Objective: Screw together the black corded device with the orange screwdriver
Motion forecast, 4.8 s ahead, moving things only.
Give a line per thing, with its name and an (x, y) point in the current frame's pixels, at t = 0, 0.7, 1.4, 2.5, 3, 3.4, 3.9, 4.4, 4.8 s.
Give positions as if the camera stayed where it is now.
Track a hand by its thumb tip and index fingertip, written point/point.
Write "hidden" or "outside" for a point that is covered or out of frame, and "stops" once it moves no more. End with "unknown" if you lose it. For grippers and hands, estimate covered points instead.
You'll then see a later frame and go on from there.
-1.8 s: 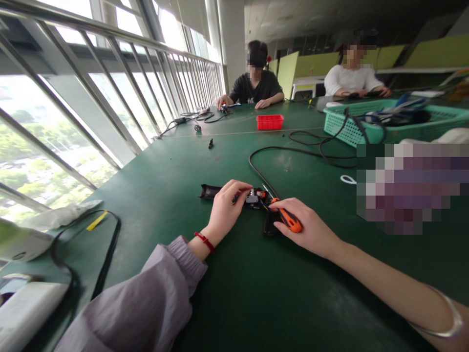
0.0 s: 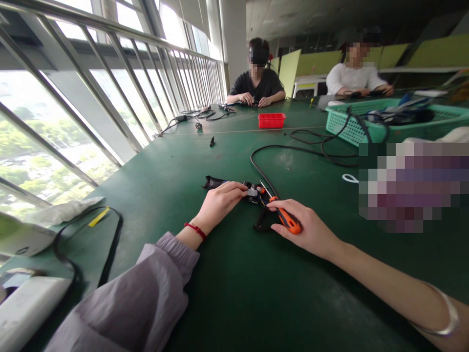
orange and black screwdriver: (281, 210) (280, 212) (298, 207) (290, 216) (289, 215) (291, 214) (291, 203) stops
left hand: (244, 196)/(247, 198) (255, 198)/(252, 200) (248, 199)/(247, 178) (248, 198)/(238, 181) (248, 198)/(238, 182) (249, 198)/(239, 182) (249, 198)/(239, 182) (248, 196)/(239, 182) (244, 194)/(238, 182)
right hand: (273, 227)/(268, 210) (275, 225)/(267, 211) (294, 214)/(290, 202) (291, 220)/(291, 220) (290, 217)/(289, 218) (292, 218)/(291, 218) (295, 213)/(302, 200) (295, 214)/(300, 196) (296, 213)/(299, 196)

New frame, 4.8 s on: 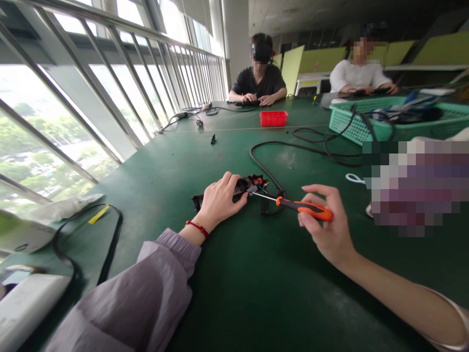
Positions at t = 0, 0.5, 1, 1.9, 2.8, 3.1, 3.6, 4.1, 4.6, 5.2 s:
right hand: (299, 214)/(302, 196) (296, 214)/(296, 203) (299, 218)/(300, 200) (291, 219)/(290, 203) (291, 220)/(295, 201) (292, 218)/(295, 203) (289, 221)/(295, 197) (290, 217)/(292, 202) (292, 220)/(303, 194) (291, 218)/(293, 198)

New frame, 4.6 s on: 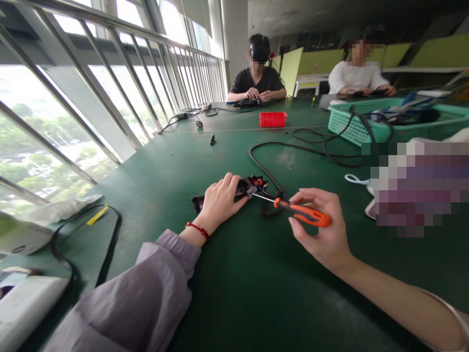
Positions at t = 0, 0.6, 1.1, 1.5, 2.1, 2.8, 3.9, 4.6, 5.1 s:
orange and black screwdriver: (292, 208) (293, 214) (293, 208) (293, 212) (293, 209) (292, 215) (290, 216) stops
right hand: (292, 221)/(302, 194) (290, 218)/(293, 199) (291, 218)/(298, 195) (290, 217)/(293, 199) (291, 219)/(298, 197) (289, 220)/(295, 197) (286, 224)/(289, 203) (286, 224)/(289, 199) (283, 226)/(281, 214)

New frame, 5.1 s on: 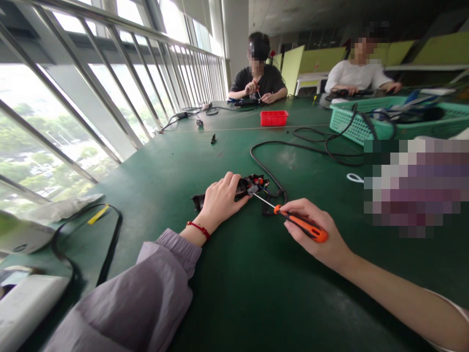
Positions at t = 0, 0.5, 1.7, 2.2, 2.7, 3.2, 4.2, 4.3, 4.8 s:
orange and black screwdriver: (291, 218) (277, 237) (276, 237) (276, 237) (276, 236) (299, 196) (290, 200) stops
black corded device: (232, 192) (232, 191) (178, 180) (155, 182) (152, 180) (232, 193) (240, 191) stops
left hand: (249, 195)/(239, 181) (248, 195)/(240, 181) (196, 179)/(185, 169) (168, 175)/(164, 171) (166, 175)/(159, 168) (239, 197)/(244, 181) (191, 183)/(196, 179) (190, 183)/(196, 182) (189, 178)/(192, 178)
right hand: (285, 225)/(283, 214) (282, 249)/(267, 241) (281, 252)/(265, 242) (281, 252)/(265, 242) (279, 250)/(265, 241) (290, 211)/(290, 192) (287, 216)/(283, 194) stops

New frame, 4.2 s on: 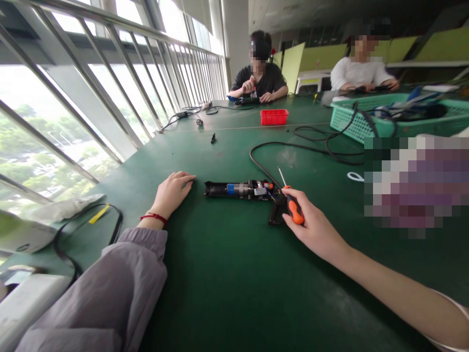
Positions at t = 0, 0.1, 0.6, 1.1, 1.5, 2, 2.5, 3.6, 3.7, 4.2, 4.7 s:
orange and black screwdriver: (290, 199) (290, 199) (290, 199) (288, 197) (289, 197) (287, 198) (284, 199) (282, 201) (283, 202) (285, 201) (305, 169)
left hand: (191, 183)/(196, 179) (190, 183)/(196, 182) (189, 177)/(192, 178) (257, 200)/(262, 198) (251, 192)/(255, 193) (250, 196)/(256, 193) (248, 194)/(258, 189) (264, 199)/(268, 192) (264, 200)/(268, 193) (259, 202)/(253, 180) (255, 195)/(250, 180)
right hand: (287, 215)/(283, 193) (286, 215)/(282, 193) (285, 215)/(283, 193) (280, 217)/(280, 188) (282, 217)/(280, 189) (282, 218)/(280, 190) (281, 218)/(279, 195) (280, 222)/(275, 198) (281, 222)/(275, 198) (282, 220)/(277, 198) (308, 146)/(301, 166)

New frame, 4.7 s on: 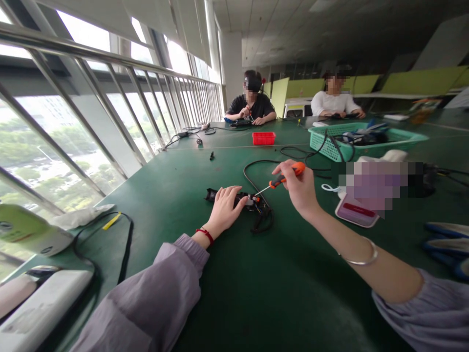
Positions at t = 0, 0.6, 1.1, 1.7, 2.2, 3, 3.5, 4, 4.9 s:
orange and black screwdriver: (279, 180) (272, 176) (269, 177) (265, 170) (263, 172) (265, 174) (261, 171) stops
right hand: (279, 165)/(277, 177) (273, 163)/(276, 172) (269, 166)/(271, 176) (261, 155)/(266, 164) (260, 163)/(260, 158) (259, 161)/(264, 167) (255, 165)/(258, 159) (257, 161)/(263, 165) (252, 162)/(261, 162)

